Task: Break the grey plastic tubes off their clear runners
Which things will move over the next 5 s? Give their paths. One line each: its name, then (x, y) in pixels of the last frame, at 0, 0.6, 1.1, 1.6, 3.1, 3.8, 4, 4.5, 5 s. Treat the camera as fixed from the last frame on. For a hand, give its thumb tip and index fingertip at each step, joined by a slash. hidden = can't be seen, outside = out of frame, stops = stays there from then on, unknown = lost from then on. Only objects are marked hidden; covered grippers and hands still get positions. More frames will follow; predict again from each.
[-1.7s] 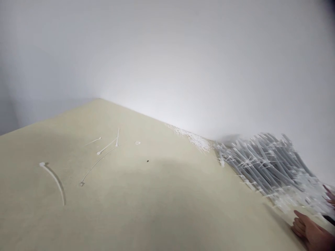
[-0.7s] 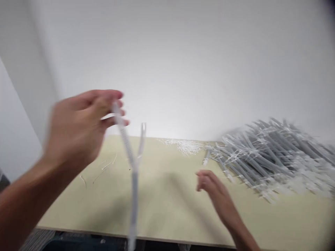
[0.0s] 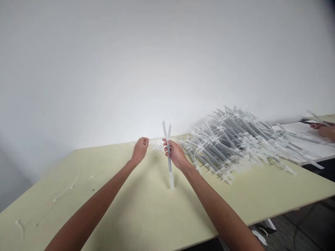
grey Y-shaped plastic tube: (169, 153) (172, 164) (172, 170) (172, 176) (174, 176) (171, 176) (171, 175) stops
left hand: (147, 141)/(148, 139) (153, 152)/(153, 153) (155, 162)/(155, 163) (157, 167)/(159, 168) (160, 166)/(160, 169) (157, 165)/(156, 168) (157, 165)/(156, 168) (157, 165)/(157, 168) (157, 168)/(156, 170)
right hand: (169, 141)/(165, 140) (169, 153)/(167, 151) (168, 154)/(166, 154) (166, 152)/(160, 162) (161, 159)/(162, 163) (160, 162)/(157, 157) (161, 161)/(158, 155) (160, 163)/(159, 155) (161, 161)/(160, 157)

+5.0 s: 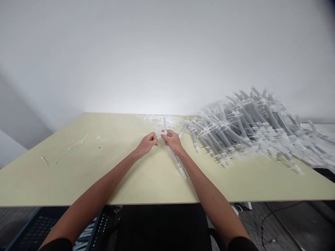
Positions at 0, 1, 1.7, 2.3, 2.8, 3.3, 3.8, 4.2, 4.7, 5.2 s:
small white zip tie: hidden hidden hidden hidden hidden hidden hidden (156, 127) (160, 134) (157, 132)
left hand: (157, 141)/(156, 142) (157, 135)/(159, 142) (157, 135)/(158, 144) (158, 136)/(158, 139) (157, 137)/(157, 146) (152, 129)/(156, 129) (154, 129)/(154, 129) (154, 127)/(154, 127) (159, 133)/(159, 132) (154, 132)/(155, 132)
right hand: (162, 135)/(162, 131) (164, 131)/(159, 136) (163, 131)/(160, 134) (161, 133)/(157, 136) (161, 134)/(159, 134) (166, 131)/(166, 136) (169, 132)/(166, 131) (170, 127)/(167, 132) (168, 128)/(163, 131) (166, 131)/(162, 132)

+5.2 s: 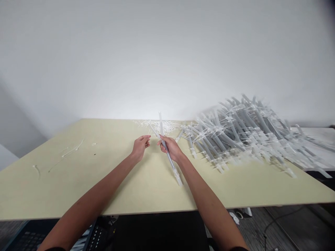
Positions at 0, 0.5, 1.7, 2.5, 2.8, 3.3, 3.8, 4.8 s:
small white zip tie: (153, 137) (160, 142) (159, 142) stops
left hand: (151, 138)/(152, 138) (157, 141)/(158, 142) (157, 142)/(158, 144) stops
right hand: (162, 137)/(158, 138) (165, 133)/(157, 138) (161, 136)/(161, 138) (160, 137)/(160, 145) stops

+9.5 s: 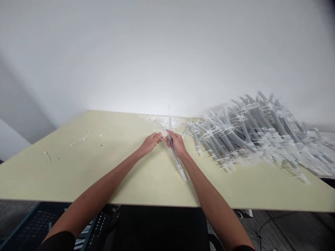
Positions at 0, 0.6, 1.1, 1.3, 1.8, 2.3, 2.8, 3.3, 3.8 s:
small white zip tie: hidden hidden hidden hidden hidden (157, 130) (163, 134) stops
left hand: (161, 134)/(163, 140) (161, 136)/(159, 141) (161, 135)/(161, 141) (155, 132)/(157, 136) (156, 130)/(156, 131) (154, 130)/(153, 130) (161, 135)/(161, 136) stops
right hand: (169, 132)/(165, 135) (163, 137)/(159, 137) (164, 137)/(161, 140) (169, 133)/(167, 134) (177, 130)/(174, 126) (172, 131)/(179, 125) (170, 133)/(171, 130) (167, 133)/(166, 133) (169, 133)/(166, 134)

